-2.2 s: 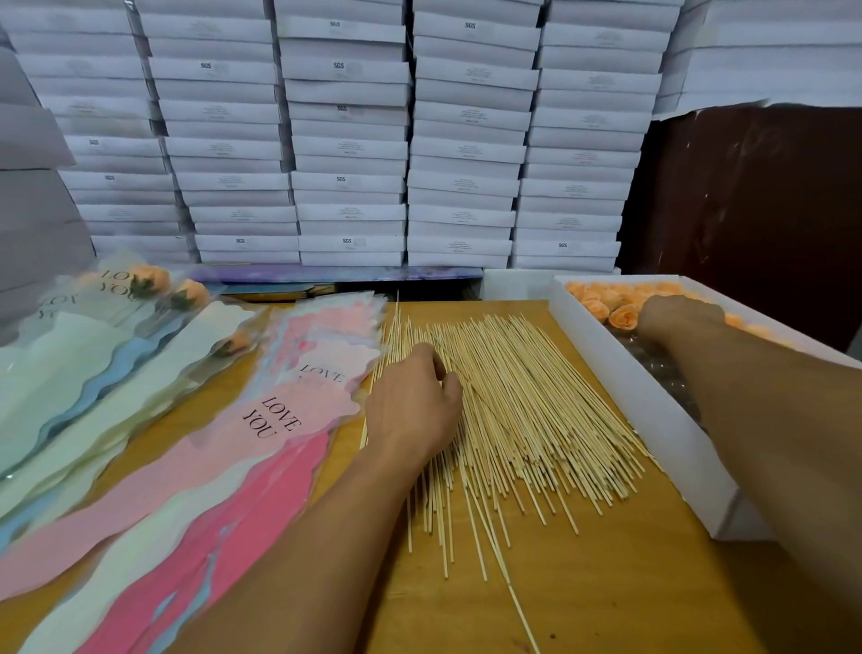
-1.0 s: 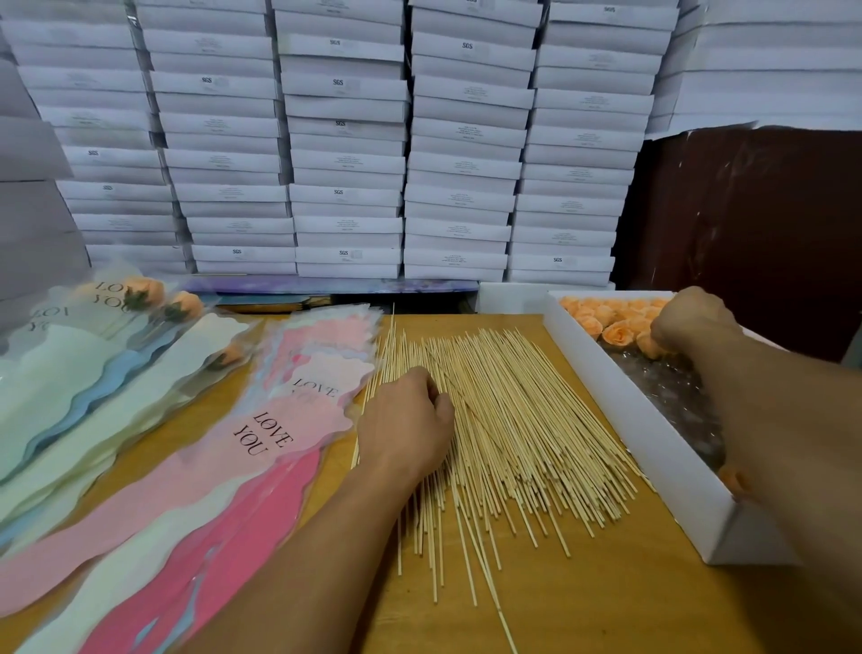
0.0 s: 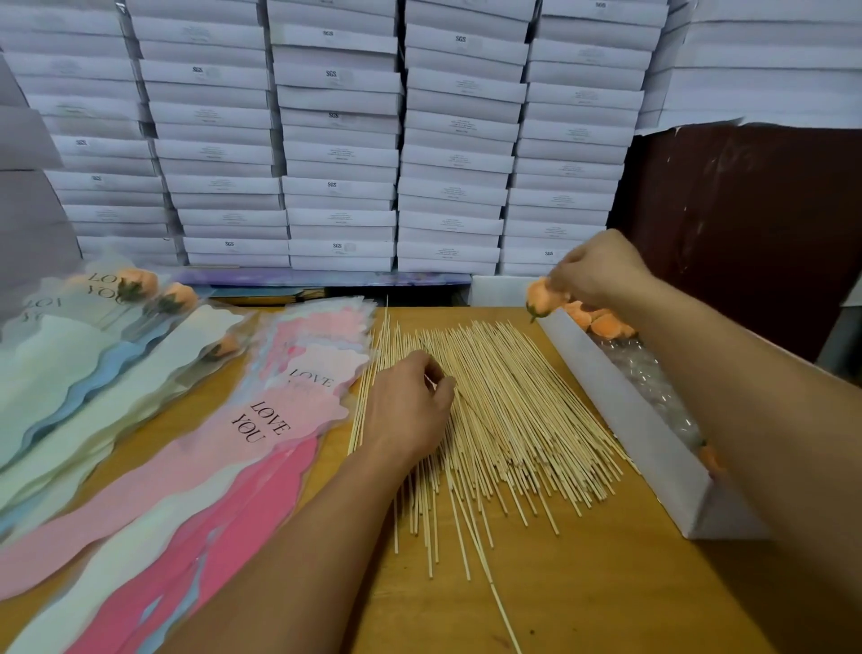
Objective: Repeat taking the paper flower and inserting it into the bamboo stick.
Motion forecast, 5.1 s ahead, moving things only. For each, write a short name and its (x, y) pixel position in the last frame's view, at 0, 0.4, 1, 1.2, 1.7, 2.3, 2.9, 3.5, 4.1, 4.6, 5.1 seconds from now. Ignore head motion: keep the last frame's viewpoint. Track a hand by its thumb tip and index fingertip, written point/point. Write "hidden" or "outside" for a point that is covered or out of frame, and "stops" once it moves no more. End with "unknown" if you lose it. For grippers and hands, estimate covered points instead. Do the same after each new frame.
orange paper rose: (544, 297) (448, 362) (413, 349) (413, 350) (408, 343) (388, 334) stops
bamboo stick: hidden hidden hidden hidden (489, 424) (489, 436) (495, 474) (480, 466) (480, 474) stops
left hand: (447, 369)/(439, 376) (464, 372)/(450, 368) (426, 349)/(415, 371) (427, 346)/(416, 370) (424, 343)/(415, 366) (389, 330)/(403, 346) (379, 326)/(398, 338) (375, 324)/(390, 337) (379, 327)/(393, 338) (380, 328)/(394, 340) (385, 331)/(396, 343)
right hand: (553, 289)/(556, 285) (455, 348)/(453, 354) (465, 372)/(459, 369) (465, 376)/(460, 371) (466, 381)/(453, 368) (464, 369)/(440, 368) (430, 387)/(405, 400) (424, 391)/(379, 359) (424, 393)/(378, 367) (423, 395)/(382, 361) (423, 398)/(380, 386)

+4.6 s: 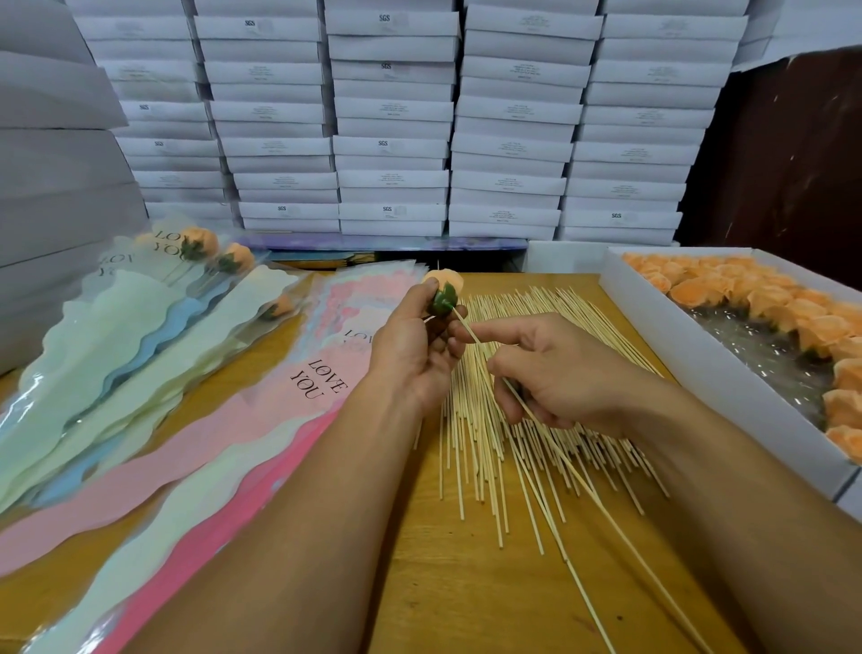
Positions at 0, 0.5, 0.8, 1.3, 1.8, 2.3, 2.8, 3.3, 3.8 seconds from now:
orange paper rose: (443, 289) (446, 289) (448, 286) (446, 280) (446, 286) (443, 294) (446, 309) (483, 296) (484, 296)
bamboo stick: (555, 445) (552, 449) (552, 445) (551, 445) (555, 451) (557, 450) (567, 461) (571, 448) (570, 450)
light pink LOVE YOU packaging bag: (237, 430) (237, 430) (237, 430) (237, 430) (237, 430) (237, 430) (237, 430) (237, 430) (215, 433)
left hand: (440, 286)/(454, 299) (445, 289)/(457, 303) (451, 281)/(464, 299) (468, 310)/(466, 304) (468, 316)/(461, 302) (452, 287)/(456, 300) (452, 308)/(447, 306) (467, 343)/(453, 333) (368, 354)/(327, 328)
right hand: (489, 356)/(445, 319) (489, 360)/(445, 343) (493, 358)/(456, 360) (488, 355)/(472, 373) (491, 356)/(474, 376) (486, 361)/(470, 375) (487, 363)/(470, 382) (512, 346)/(489, 356) (508, 348)/(487, 357)

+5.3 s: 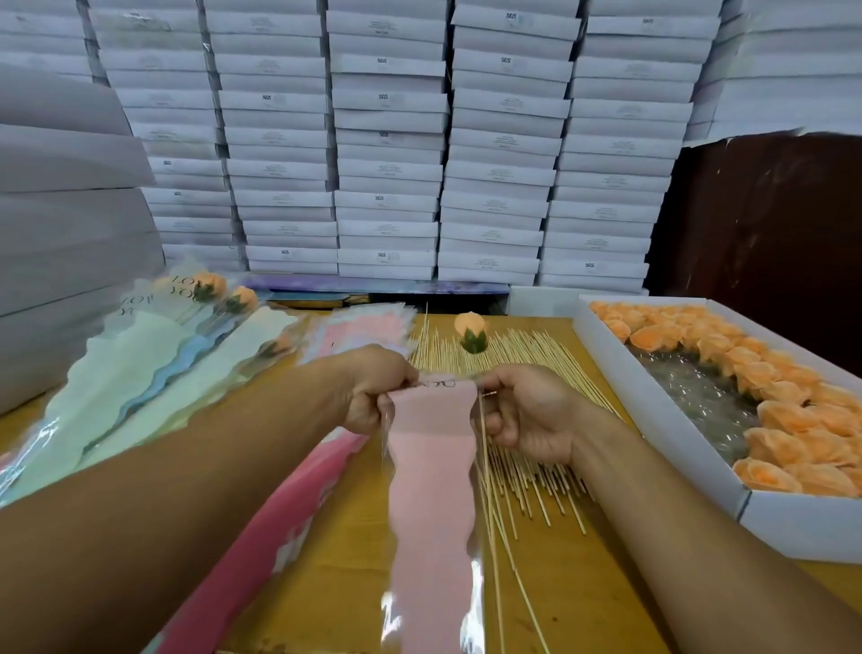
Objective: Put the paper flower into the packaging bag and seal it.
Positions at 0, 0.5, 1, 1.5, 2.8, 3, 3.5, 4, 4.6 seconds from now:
orange paper rose: (470, 330) (482, 333) (481, 336) (478, 338) (465, 344) (466, 342) (511, 320) (532, 296) (486, 290)
bamboo stick: (488, 472) (508, 478) (489, 483) (495, 480) (502, 479) (508, 480) (508, 469) (505, 376) (479, 382)
light pink LOVE YOU packaging bag: (434, 519) (405, 516) (444, 535) (451, 532) (461, 543) (473, 545) (432, 555) (390, 574) (409, 570)
left hand: (410, 382)/(414, 393) (437, 385)/(427, 393) (433, 388)/(435, 373) (419, 379)/(434, 332) (434, 392)/(431, 385) (434, 383)/(442, 387) (415, 381)/(428, 393) (435, 419)/(449, 424) (441, 421)/(459, 430)
right hand: (476, 384)/(457, 394) (489, 383)/(482, 392) (481, 393)/(471, 405) (481, 395)/(472, 409) (477, 405)/(469, 420) (479, 403)/(472, 416) (508, 366)/(500, 369) (513, 321)/(508, 325) (478, 320)/(471, 324)

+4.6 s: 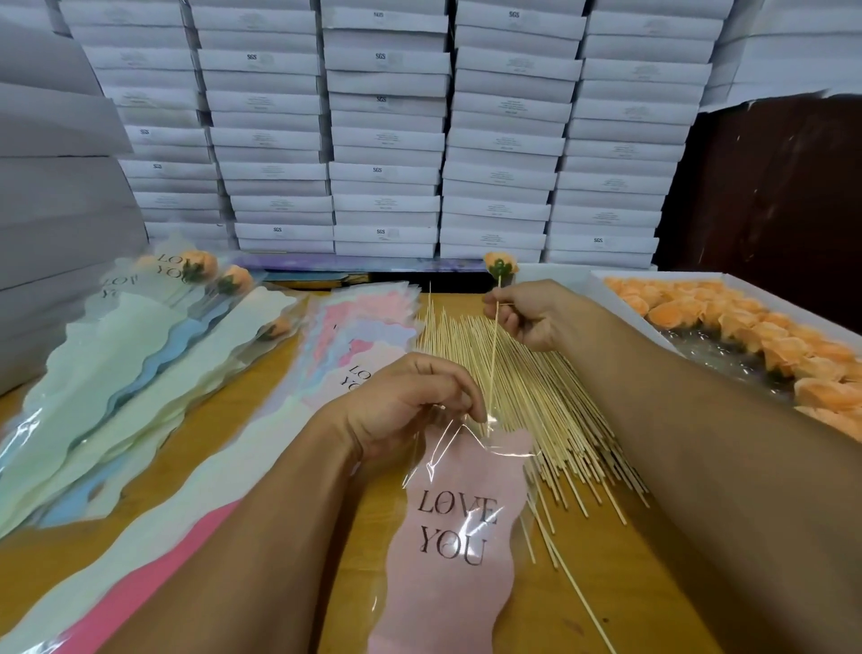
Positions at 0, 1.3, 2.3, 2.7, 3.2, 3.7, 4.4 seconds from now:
orange paper rose: (501, 266) (474, 296) (482, 354) (492, 357) (486, 352) (482, 363) (470, 404)
bamboo stick: (494, 364) (504, 444) (504, 508) (511, 509) (527, 497) (522, 509) (467, 543)
light pink LOVE YOU packaging bag: (444, 573) (498, 554) (495, 565) (493, 566) (519, 553) (507, 547) (452, 551)
left hand: (468, 408)/(487, 417) (461, 376)/(478, 377) (478, 390)/(492, 389) (479, 387)/(493, 386) (470, 360)/(474, 372) (474, 357)/(462, 369) (471, 336)/(455, 362)
right hand: (491, 298)/(484, 303) (470, 336)/(461, 350) (477, 329)/(471, 357) (485, 337)/(477, 349) (494, 312)/(474, 341) (469, 328)/(464, 349) (470, 319)/(466, 367)

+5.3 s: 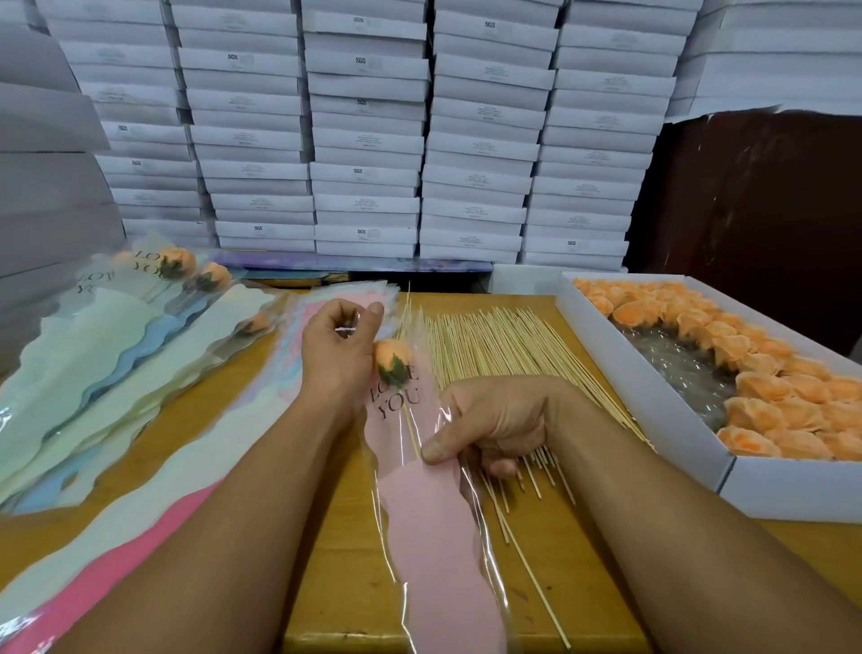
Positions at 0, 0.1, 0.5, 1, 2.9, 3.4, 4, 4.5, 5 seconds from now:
orange paper rose: (392, 361) (388, 361) (385, 346) (452, 244) (202, 225) (191, 248) (210, 260) (231, 271) (237, 273)
bamboo stick: (426, 479) (422, 477) (431, 474) (458, 367) (108, 338) (77, 357) (90, 360) (104, 360) (129, 342)
light pink LOVE YOU packaging bag: (428, 499) (426, 494) (452, 506) (463, 402) (73, 359) (33, 386) (47, 385) (58, 387) (109, 355)
left hand: (375, 300)/(368, 326) (369, 300)/(364, 327) (363, 289)/(359, 311) (417, 310)/(428, 367) (133, 353)/(111, 356) (52, 405)/(20, 410) (72, 382)/(30, 389) (114, 362)/(61, 332) (330, 340)/(316, 349)
right hand: (424, 460)/(436, 482) (416, 463)/(432, 489) (434, 513)/(422, 516) (449, 342)/(448, 345) (475, 328)/(452, 368) (477, 329)/(455, 365) (478, 329)/(458, 363) (475, 331)/(457, 363) (476, 337)/(460, 358)

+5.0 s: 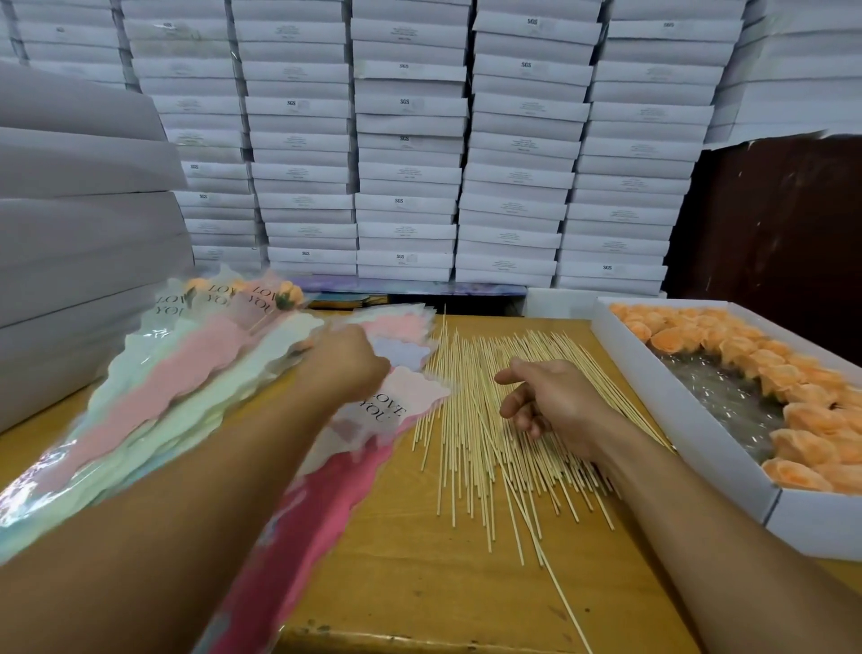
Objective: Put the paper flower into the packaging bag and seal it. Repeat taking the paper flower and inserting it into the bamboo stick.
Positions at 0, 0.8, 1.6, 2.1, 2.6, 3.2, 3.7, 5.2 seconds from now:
orange paper rose: (801, 446) (801, 446) (801, 446) (801, 446) (803, 443) (613, 333) (540, 390) (507, 368)
left hand: (374, 360)/(362, 369) (482, 371)/(476, 376) (486, 375)/(480, 378) (484, 377)/(480, 381) (484, 381)/(479, 385) (546, 381)/(528, 360) (554, 399)/(541, 379) (513, 373)/(504, 371)
right hand: (512, 360)/(497, 380) (513, 376)/(510, 368) (731, 394)/(744, 398) (748, 458)/(767, 443) (770, 446)/(786, 439) (603, 354)/(621, 357) (530, 382)/(542, 392) (529, 396)/(535, 386)

